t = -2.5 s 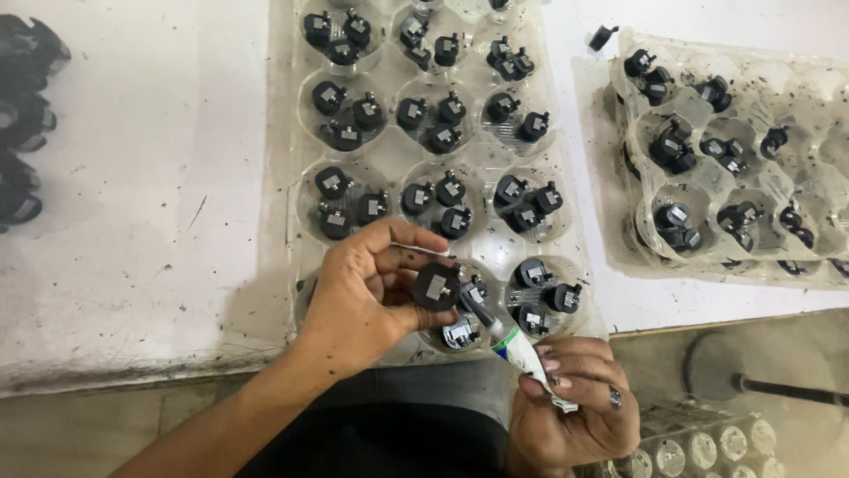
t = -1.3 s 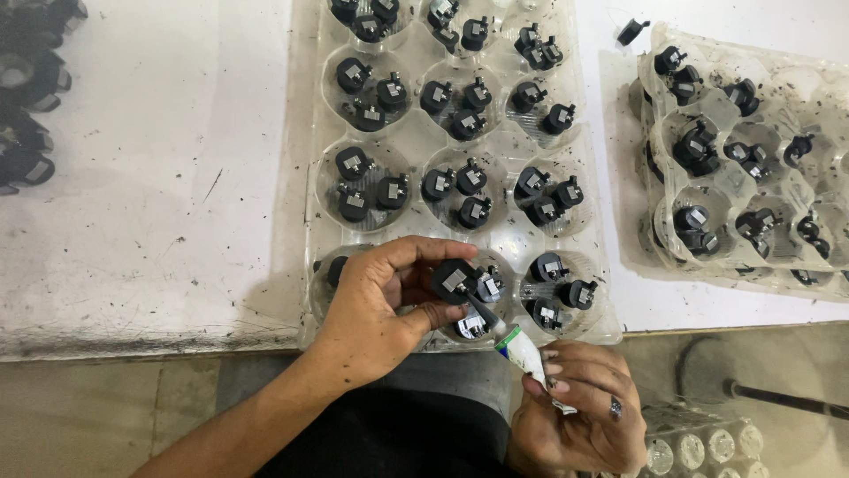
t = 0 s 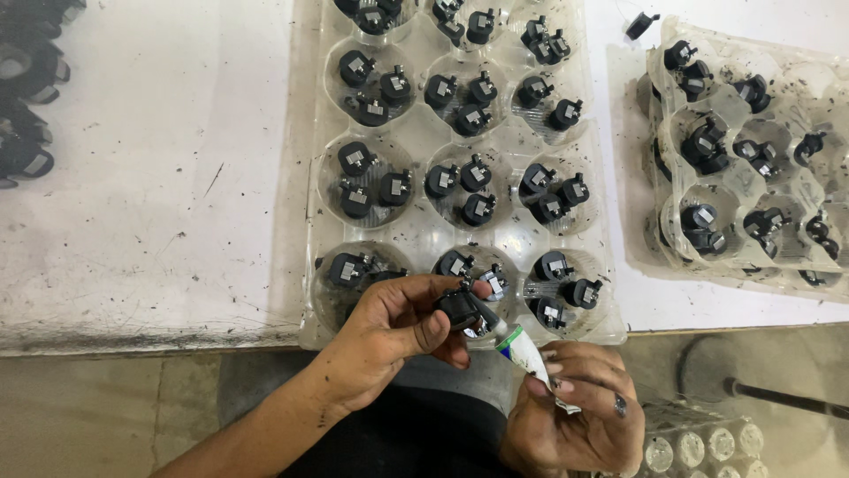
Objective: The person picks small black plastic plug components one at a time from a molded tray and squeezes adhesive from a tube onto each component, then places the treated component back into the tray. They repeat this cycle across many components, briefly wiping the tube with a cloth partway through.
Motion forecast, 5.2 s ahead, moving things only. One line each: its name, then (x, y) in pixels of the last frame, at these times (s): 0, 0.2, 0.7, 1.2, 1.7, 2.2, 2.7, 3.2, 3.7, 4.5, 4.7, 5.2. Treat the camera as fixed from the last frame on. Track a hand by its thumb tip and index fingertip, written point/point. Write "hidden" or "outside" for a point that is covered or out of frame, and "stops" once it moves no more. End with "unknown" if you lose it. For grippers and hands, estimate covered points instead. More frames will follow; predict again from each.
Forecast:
adhesive tube: (524, 353) (523, 354) (591, 359) (584, 355) (571, 340) (567, 322) (560, 316) (578, 304) (562, 306) (499, 339) stops
small black plug component: (458, 309) (454, 311) (483, 187) (505, 165) (526, 145) (544, 127) stops
small black plug component: (535, 33) (535, 33) (535, 33) (535, 33) (535, 33) (522, 55) (507, 81) (487, 115) (409, 265) (430, 302) stops
left hand: (447, 316)/(471, 289) (444, 314)/(475, 294) (488, 219)/(493, 172) (538, 131)/(511, 101) (549, 149)/(509, 107) (515, 31)/(545, 10) (512, 36)/(525, 9) (484, 146)/(491, 106) (419, 295)/(413, 230) (415, 309)/(446, 277) (413, 311)/(443, 281) (413, 307)/(445, 284)
right hand: (540, 357)/(570, 382) (539, 361)/(564, 387) (617, 381)/(637, 394) (603, 367)/(626, 383) (592, 355)/(613, 370) (589, 339)/(607, 350) (581, 336)/(603, 340) (589, 336)/(601, 339) (586, 332)/(596, 335) (513, 341)/(548, 367) (509, 344)/(547, 368) (504, 345)/(545, 371)

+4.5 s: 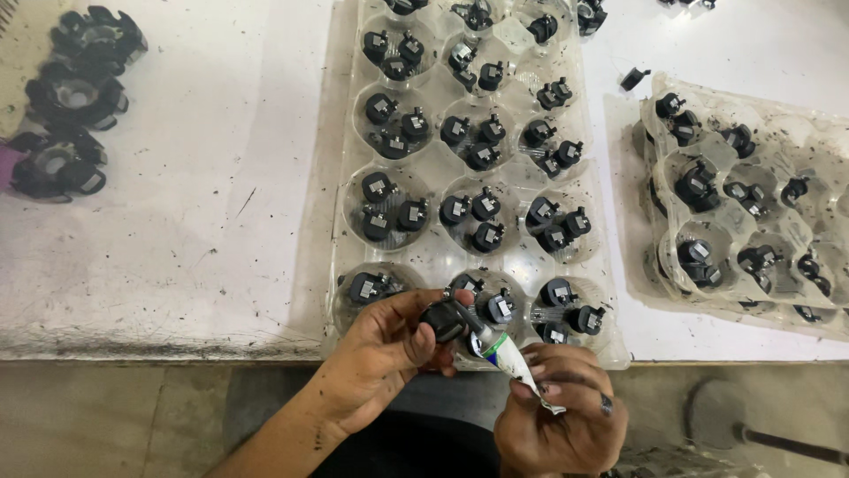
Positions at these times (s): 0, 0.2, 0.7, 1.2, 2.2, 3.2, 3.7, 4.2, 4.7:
adhesive tube: (508, 358) (501, 358) (503, 360) (555, 361) (496, 376) (495, 382) (568, 418) (553, 397) (560, 393)
small black plug component: (444, 320) (446, 324) (444, 324) (439, 309) (431, 306) (434, 308) (446, 266) (531, 61) (531, 73)
left hand: (430, 326)/(458, 299) (428, 329)/(455, 303) (428, 325)/(457, 306) (438, 330)/(443, 285) (432, 328)/(435, 279) (439, 338)/(441, 287) (445, 290)/(454, 245) (524, 76)/(525, 49) (518, 64)/(524, 55)
right hand: (522, 361)/(555, 385) (518, 364)/(554, 387) (513, 365)/(553, 390) (568, 366)/(594, 388) (497, 381)/(533, 399) (500, 399)/(531, 403) (569, 437)/(604, 451) (551, 424)/(592, 423) (557, 399)/(593, 408)

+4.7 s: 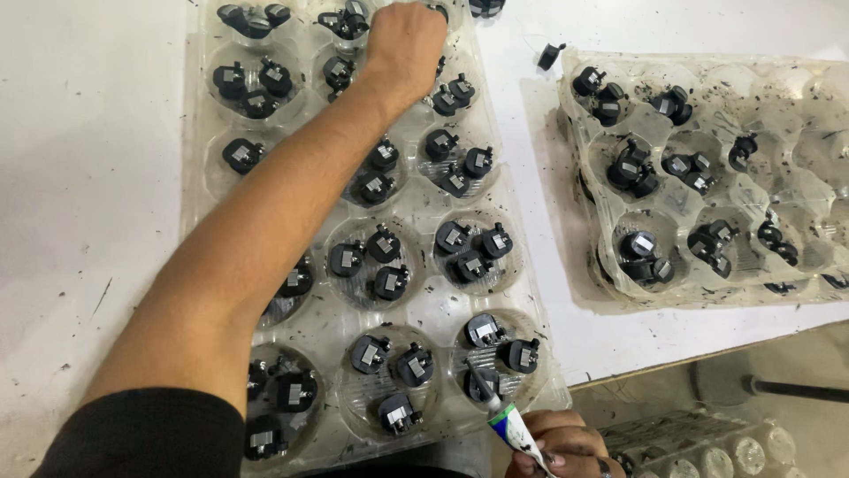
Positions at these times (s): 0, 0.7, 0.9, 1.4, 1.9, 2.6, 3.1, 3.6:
adhesive tube: (513, 430) (544, 409) (530, 401) (451, 429) (425, 439) (424, 435) (421, 437) (435, 445)
small black plug component: (446, 102) (433, 92) (379, 219) (335, 366) (334, 370) (336, 371) (345, 370) (358, 406)
left hand: (419, 58)/(424, 47) (441, 129)/(435, 84) (382, 247)/(398, 201) (344, 403)/(337, 342) (329, 402)/(329, 336) (335, 409)/(335, 336) (351, 406)/(356, 339) (342, 428)/(366, 371)
right hand: (513, 435)/(549, 444) (542, 429)/(578, 441) (521, 415)/(556, 433) (455, 433)/(492, 454) (432, 439)/(466, 467) (444, 434)/(467, 459) (436, 436)/(467, 465) (449, 439)/(488, 467)

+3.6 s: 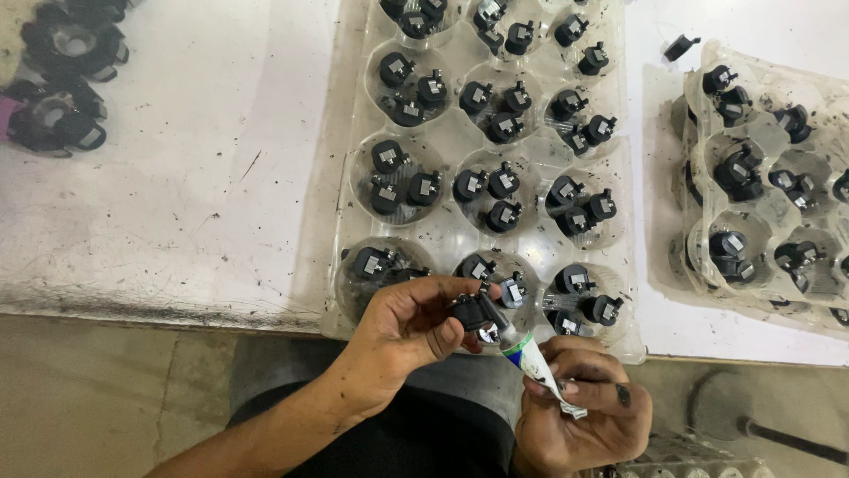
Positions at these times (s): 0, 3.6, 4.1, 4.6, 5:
adhesive tube: (531, 360) (424, 294) (298, 320) (138, 267) (152, 260)
small black plug component: (470, 312) hidden (504, 64) stops
dark gray cloth: hidden hidden outside outside (58, 239)
right hand: (543, 359)/(581, 385) (432, 311)/(439, 295) (307, 333)/(333, 324) (164, 278)/(183, 259) (168, 259)/(185, 247)

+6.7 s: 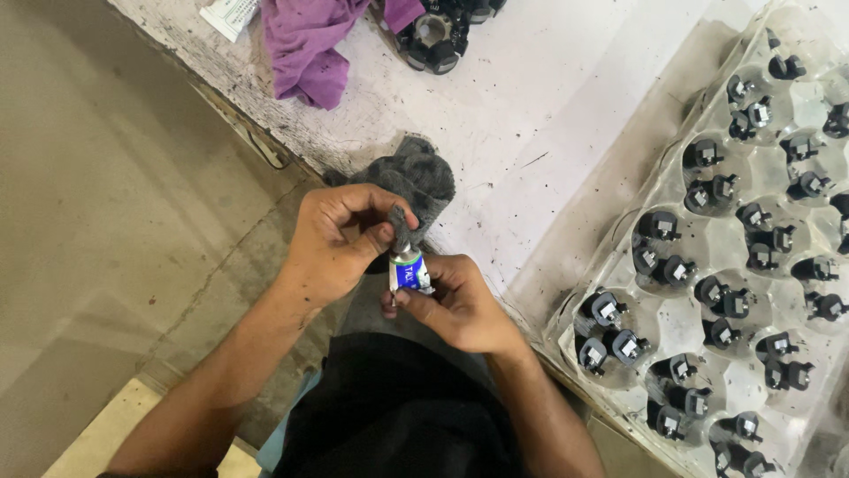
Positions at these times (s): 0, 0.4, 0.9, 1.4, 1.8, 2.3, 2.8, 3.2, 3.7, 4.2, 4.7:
adhesive tube: (409, 271) (409, 276) (412, 286) (418, 289) (424, 297) (436, 308) (440, 287) (434, 301) (437, 304) (457, 293) (460, 291)
dark gray cloth: (405, 189) (408, 197) (416, 202) (419, 205) (427, 214) (439, 241) (433, 234) (441, 242) (444, 244) (441, 241) (450, 253)
left hand: (395, 229)/(405, 221) (394, 238)/(408, 228) (401, 238)/(410, 228) (407, 241)/(416, 231) (405, 236)/(409, 225) (417, 244)/(420, 238) (420, 258)/(418, 249) (425, 262)/(426, 258) (422, 276)/(444, 271) (420, 262)/(419, 249) (431, 271)/(439, 277)
right hand: (400, 298)/(390, 296) (404, 296)/(386, 294) (428, 299)/(399, 311) (431, 305)/(407, 306) (425, 339)/(439, 323) (427, 343)/(444, 326) (451, 294)/(444, 271) (442, 317)/(435, 311) (448, 307)/(447, 312) (478, 319)/(459, 286) (479, 300)/(471, 283)

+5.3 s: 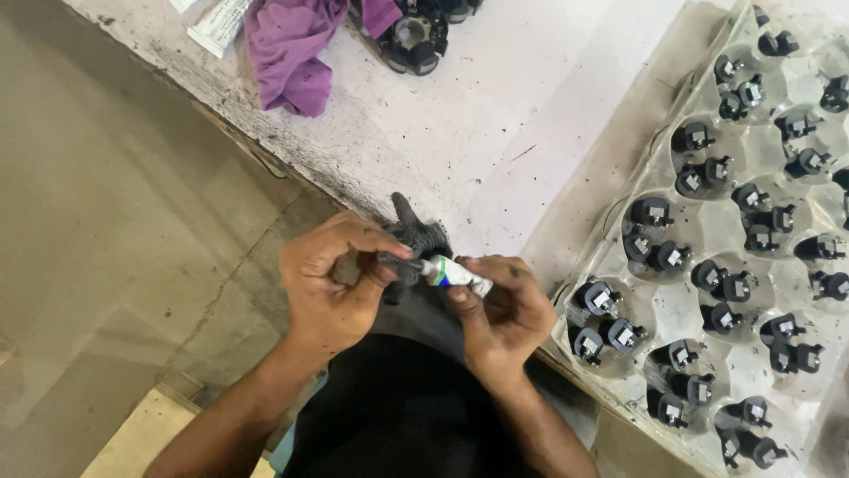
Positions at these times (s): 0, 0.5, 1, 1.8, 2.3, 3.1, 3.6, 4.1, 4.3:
adhesive tube: (450, 274) (488, 251) (562, 308) outside outside outside (740, 455) (719, 433) (701, 422)
dark gray cloth: (413, 243) (175, 29) hidden hidden hidden hidden hidden hidden hidden
small black plug component: hidden hidden hidden hidden hidden (734, 251) (679, 343) (671, 346) (667, 347)
left hand: (399, 253)/(401, 249) outside outside (771, 90)/(805, 75) unknown
right hand: (462, 279)/(475, 262) (510, 264)/(500, 240) (589, 330)/(576, 296) outside outside outside (746, 470)/outside (717, 435)/(758, 456) (696, 428)/(744, 450)

